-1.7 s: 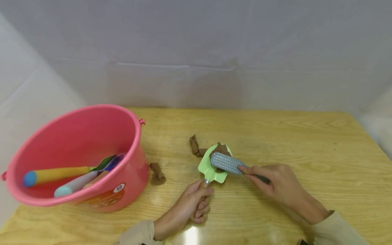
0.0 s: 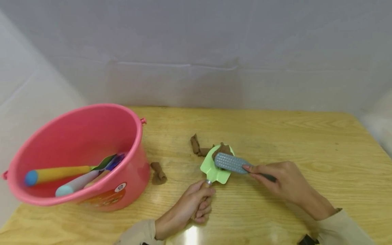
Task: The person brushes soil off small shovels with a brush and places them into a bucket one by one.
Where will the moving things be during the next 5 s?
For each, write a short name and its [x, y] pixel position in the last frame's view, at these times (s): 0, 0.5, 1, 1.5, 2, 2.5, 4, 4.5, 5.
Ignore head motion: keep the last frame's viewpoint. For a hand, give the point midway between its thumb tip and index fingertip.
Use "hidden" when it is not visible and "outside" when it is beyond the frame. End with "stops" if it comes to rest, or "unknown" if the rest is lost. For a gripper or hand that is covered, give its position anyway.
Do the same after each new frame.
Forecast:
grey-blue brush: [244, 167] [263, 148] [240, 175] [244, 166] [255, 154] [240, 168] [256, 152] [234, 173] [269, 143]
flat brown patch of soil: [223, 150] [224, 157] [226, 154] [227, 150] [228, 158] [231, 152] [244, 166] stops
right hand: [242, 172] [259, 158] [239, 179] [243, 171] [249, 165] [238, 172] [250, 158] [233, 175] [259, 152]

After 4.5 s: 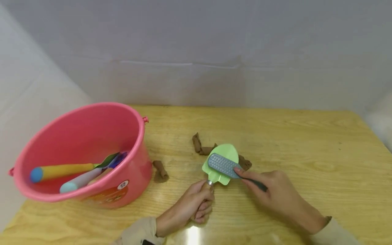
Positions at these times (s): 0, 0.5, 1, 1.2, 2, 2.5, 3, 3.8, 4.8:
grey-blue brush: [235, 171] [270, 141] [235, 171] [247, 157] [232, 175] [266, 145] [228, 168] [257, 146] [248, 159]
pale green shovel with wooden handle: [211, 181] [211, 181] [216, 187] [215, 186] [213, 184] [203, 170] [212, 185] [209, 180] [208, 189]
left hand: [206, 194] [207, 194] [211, 199] [210, 198] [208, 197] [201, 186] [207, 197] [206, 187] [209, 199]
right hand: [233, 173] [260, 151] [232, 177] [246, 163] [231, 183] [257, 154] [227, 175] [253, 154] [244, 166]

